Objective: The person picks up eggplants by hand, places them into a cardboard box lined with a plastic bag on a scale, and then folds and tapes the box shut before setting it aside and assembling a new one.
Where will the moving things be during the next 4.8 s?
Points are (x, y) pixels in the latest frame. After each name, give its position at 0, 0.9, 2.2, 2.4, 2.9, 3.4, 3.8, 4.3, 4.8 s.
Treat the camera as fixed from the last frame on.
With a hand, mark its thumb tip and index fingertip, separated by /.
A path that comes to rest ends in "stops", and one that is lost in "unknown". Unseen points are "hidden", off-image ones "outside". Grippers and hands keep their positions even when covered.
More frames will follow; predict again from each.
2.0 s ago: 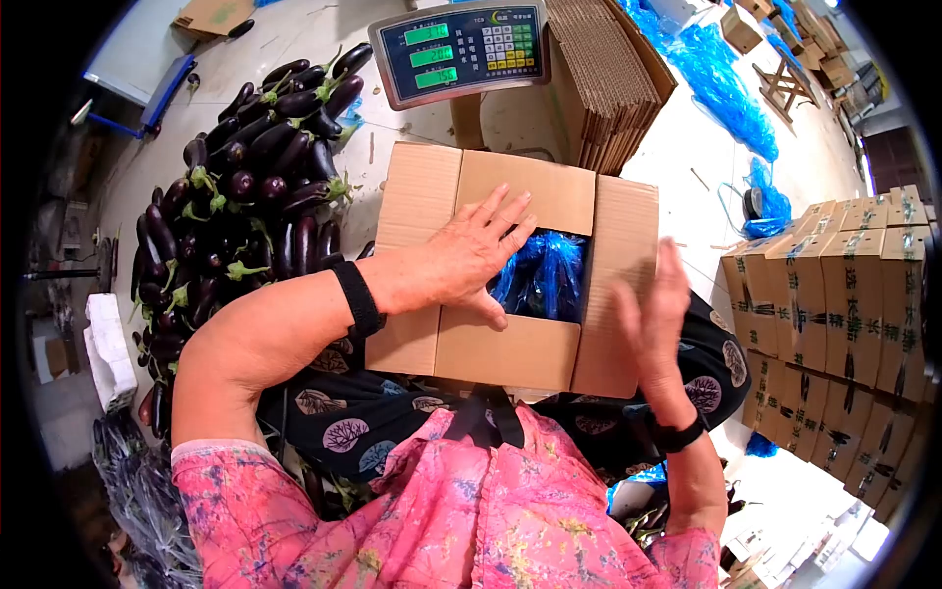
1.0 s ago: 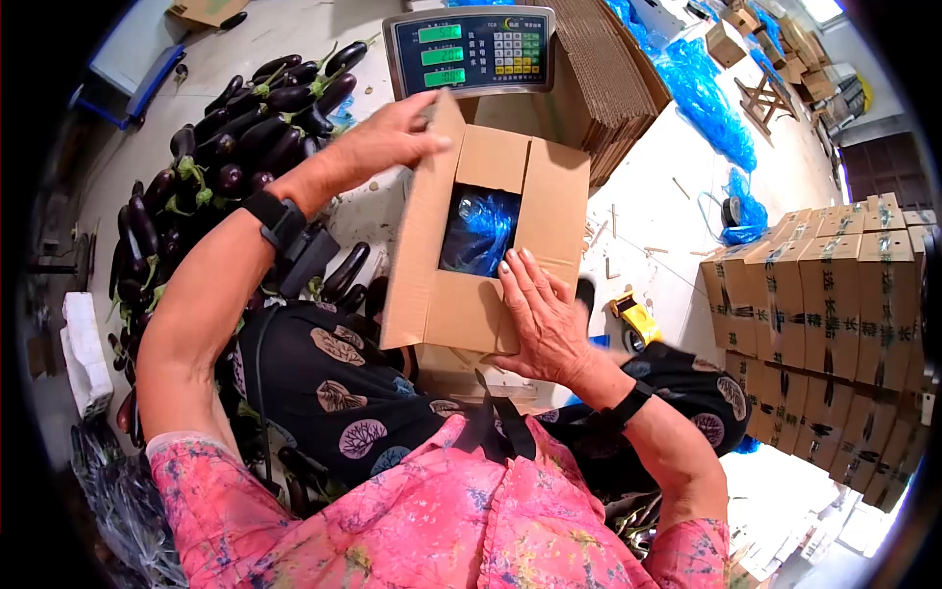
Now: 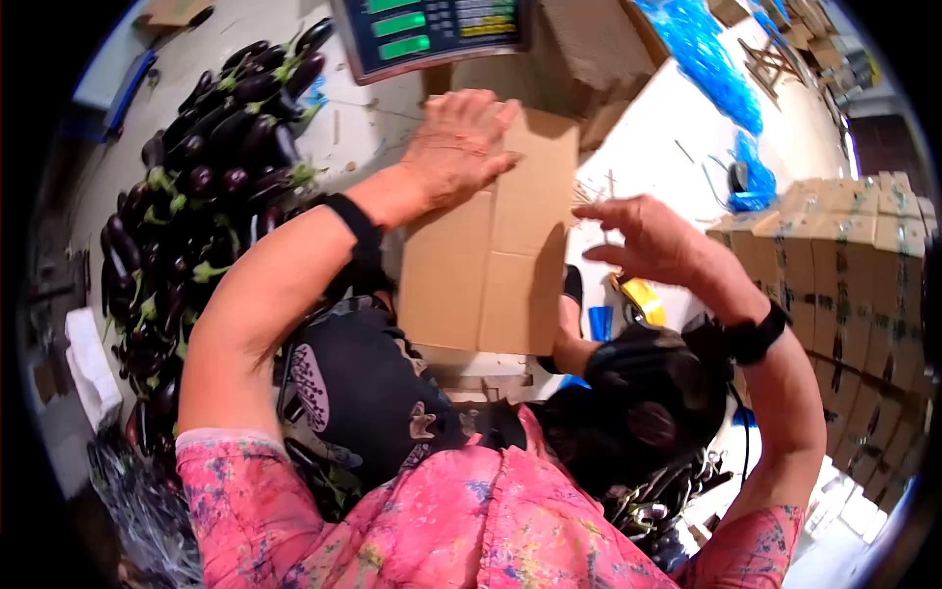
yellow tape dispenser: (639, 302) (652, 293) (600, 184) (592, 187) (550, 185) (500, 157) (501, 203) (515, 203) (518, 207)
left hand: (508, 160)/(513, 107) (513, 136)/(514, 101) (505, 125)/(523, 147) (483, 101)/(508, 143) (475, 154)/(451, 154) (407, 131)/(396, 145) (311, 202)/(307, 214) (365, 204)/(359, 211) (428, 224)/(424, 218)
right hand: (592, 252)/(580, 221) (649, 294)/(661, 287) (583, 253)/(627, 158) (573, 259)/(618, 159) (554, 256)/(585, 154) (523, 230)/(546, 133) (546, 250)/(537, 168) (554, 245)/(541, 167) (549, 237)/(540, 168)

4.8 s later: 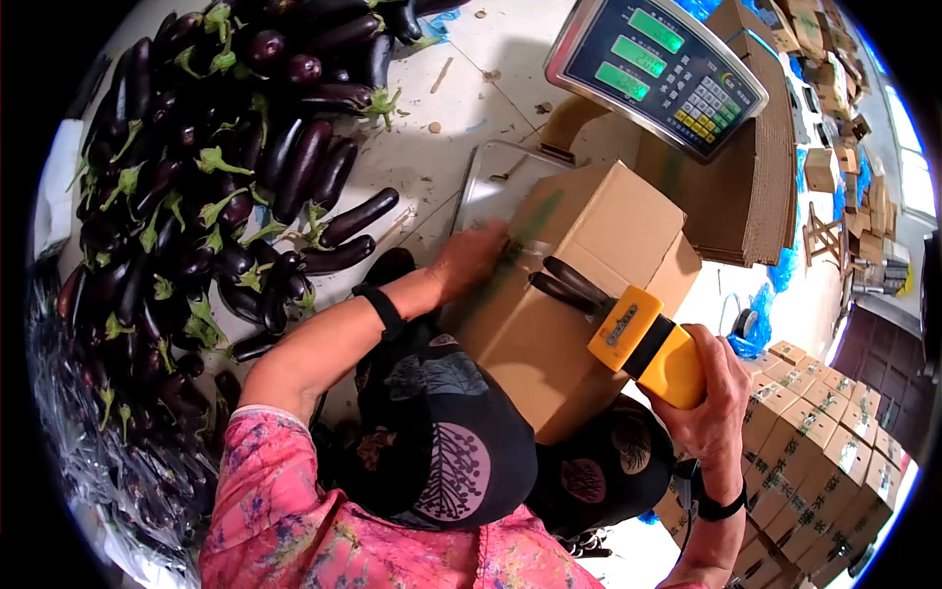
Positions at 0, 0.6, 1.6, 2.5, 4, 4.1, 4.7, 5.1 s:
cardboard box of eggplants: (567, 294) (603, 305) (598, 336) (567, 302) (557, 282) (552, 278) (545, 281) (524, 283)
yellow tape dispenser: (648, 349) (652, 355) (661, 369) (645, 369) (620, 351) (612, 342) (640, 339) (569, 263)
left hand: (496, 249)/(495, 240) (567, 186)/(566, 160) (661, 236)/(665, 214) (551, 235)/(543, 246) (540, 198)/(534, 187) (535, 199)/(534, 195) (509, 188)/(520, 212) (530, 186)/(523, 159)
right hand: (649, 382)/(686, 330) (660, 393)/(691, 336) (667, 400)/(699, 354) (639, 386)/(663, 358) (619, 374)/(642, 348) (608, 358)/(631, 333) (654, 381)/(688, 356) (576, 317)/(635, 273)

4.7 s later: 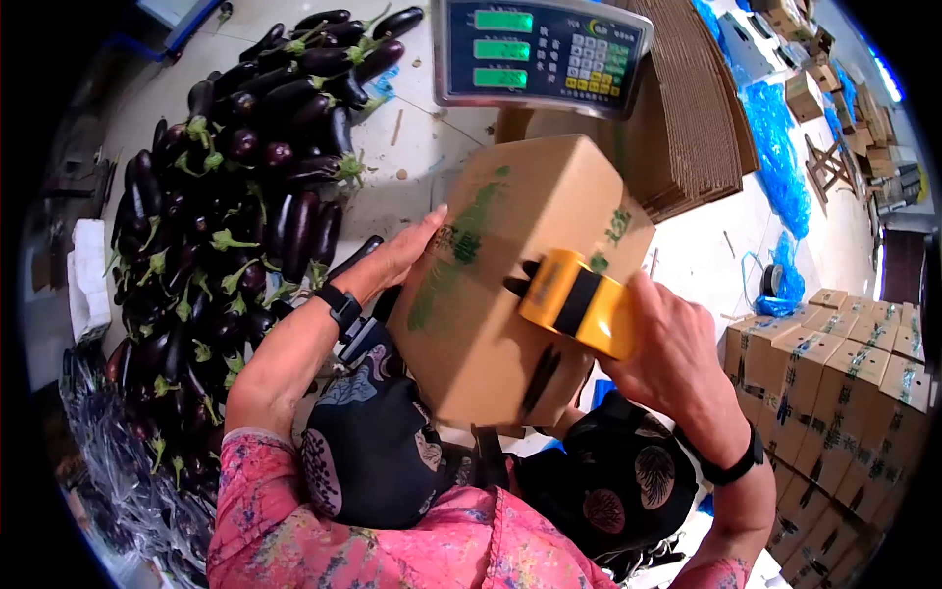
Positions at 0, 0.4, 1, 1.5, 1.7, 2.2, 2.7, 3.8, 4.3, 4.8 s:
cardboard box of eggplants: (508, 280) (465, 276) (471, 256) (473, 257) (474, 260) (482, 259) (492, 261) (529, 311) (477, 292) (494, 307)
yellow tape dispenser: (578, 303) (454, 244) (597, 328) (621, 358) (586, 326) (563, 299) hidden (665, 319) (633, 312) (685, 371)
left hand: (446, 205)/(472, 225) (432, 196)/(442, 177) (428, 188)/(428, 199) (429, 190)/(420, 212) (435, 190)/(425, 204) (448, 187)/(456, 174) (458, 192)/(459, 167) (425, 279)/(424, 310) (402, 251)/(419, 275) (412, 183)/(432, 187)
right hand: (611, 344)/(638, 309) (478, 290)/(524, 235) (599, 356)/(629, 328) (618, 379)/(642, 362) (597, 347)/(612, 332) (568, 311)/(566, 297) (544, 298)/(543, 287) (669, 304)/(655, 292) (639, 307)/(623, 287) (705, 384)/(686, 329)

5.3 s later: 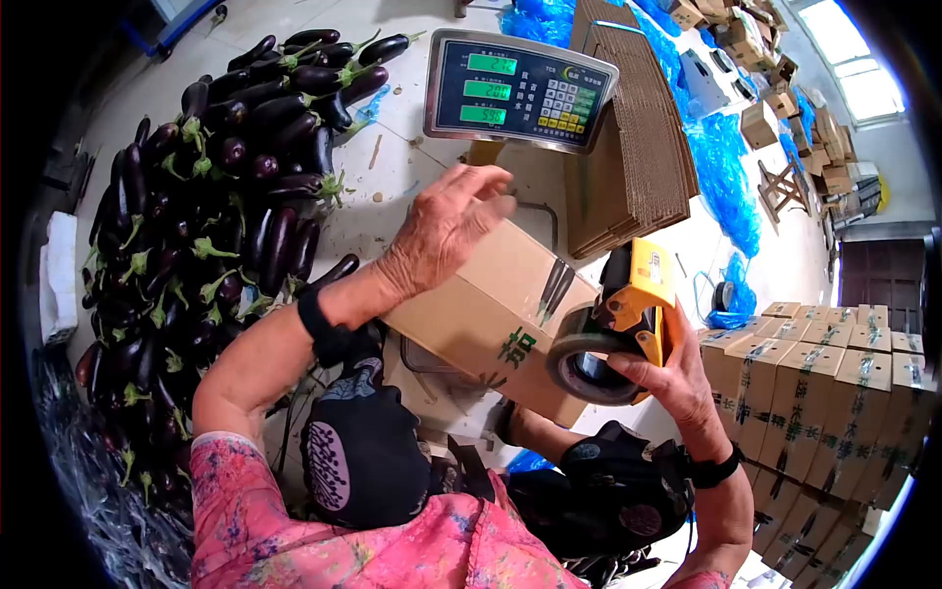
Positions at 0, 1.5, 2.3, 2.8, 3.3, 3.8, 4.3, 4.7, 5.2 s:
cardboard box of eggplants: (493, 317) (493, 317) (493, 317) (493, 317) (493, 317) (493, 317) (479, 300) (488, 297) (488, 297)
yellow tape dispenser: (618, 327) (571, 330) (580, 315) (570, 324) (562, 338) (521, 307) (516, 301) (520, 303) (530, 306)
left hand: (514, 207)/(501, 181) (524, 290)/(533, 300) (471, 253)/(489, 270) (494, 264)/(491, 265) (342, 183)/(342, 189) (357, 202)/(356, 213) (423, 245)/(418, 248) (430, 260)/(424, 254) (439, 225)/(438, 213)
right hand: (611, 362)/(632, 303) (548, 367)/(591, 304) (544, 368)/(600, 299) (540, 365)/(591, 313) (559, 378)/(592, 325) (533, 344)/(558, 306) (522, 333)/(546, 291) (523, 337)/(543, 291) (529, 337)/(546, 285)

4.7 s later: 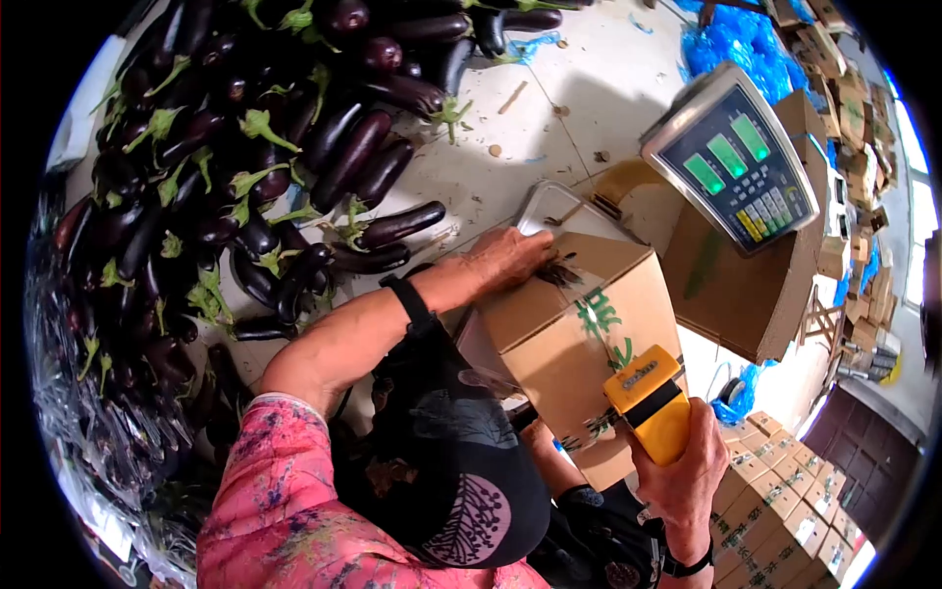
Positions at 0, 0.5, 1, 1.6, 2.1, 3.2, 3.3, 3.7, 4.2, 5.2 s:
cardboard box of eggplants: (581, 336) (584, 336) (600, 367) (648, 431) (692, 475) (691, 478) (692, 477) (697, 477) (709, 473) (701, 519)
yellow tape dispenser: (651, 405) (655, 409) (655, 419) (681, 463) (661, 484) (615, 442) (618, 430) (640, 407) (613, 408) (619, 412)
left hand: (539, 265)/(535, 255) (572, 237)/(576, 223) (631, 221)/(625, 216) (649, 287)/(657, 249) (665, 289)/(664, 247) (671, 292)/(673, 253) (669, 295)/(672, 254) (670, 295)/(672, 247) (681, 302)/(668, 251) (643, 366)/(692, 346)
right hand: (635, 435)/(680, 411) (638, 436)/(684, 404) (641, 444)/(684, 419) (670, 487)/(705, 469) (649, 498)/(680, 485) (611, 462)/(627, 455) (615, 438)/(625, 430) (626, 425)/(644, 421) (626, 401)/(632, 408) (653, 422)/(700, 396)

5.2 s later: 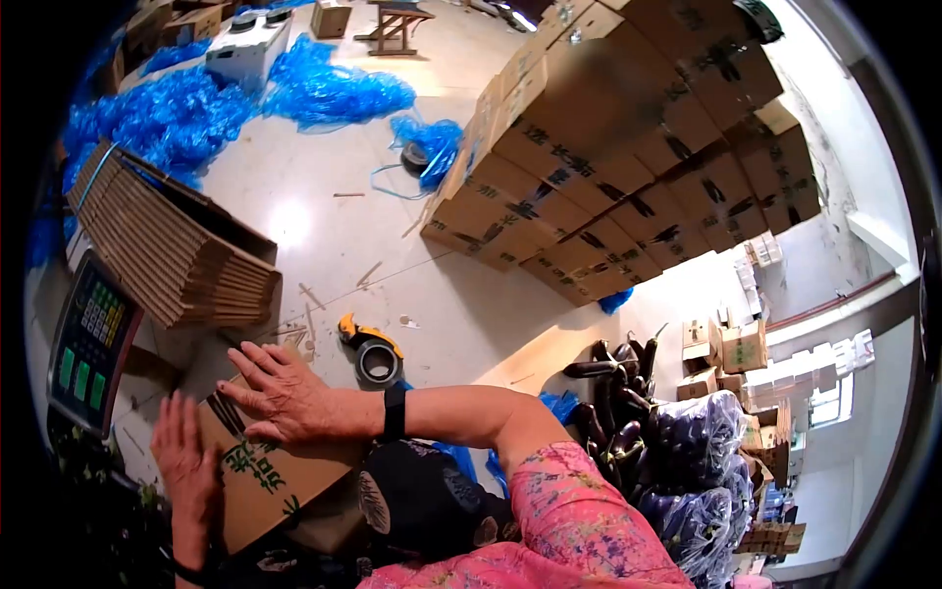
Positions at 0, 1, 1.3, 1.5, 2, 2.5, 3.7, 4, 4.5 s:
cardboard box of eggplants: (277, 449) (280, 434) (388, 353) (504, 326) (575, 303) (560, 303) (566, 299) (557, 283) (518, 272)
left hand: (207, 448)/(184, 401) (191, 484)/(211, 482) (257, 359)/(276, 364) (401, 303)/(409, 316) (497, 342)/(472, 327) (419, 363)/(412, 359) (363, 409)/(357, 401) (408, 328)/(398, 310) (381, 322)/(378, 311)
right hand: (252, 435)/(226, 378) (342, 356)/(326, 375) (456, 348)/(430, 361) (529, 344)/(500, 349) (542, 365)/(576, 338) (541, 354)/(565, 325) (514, 315)/(526, 283) (496, 301)/(506, 267) (395, 265)/(397, 251)

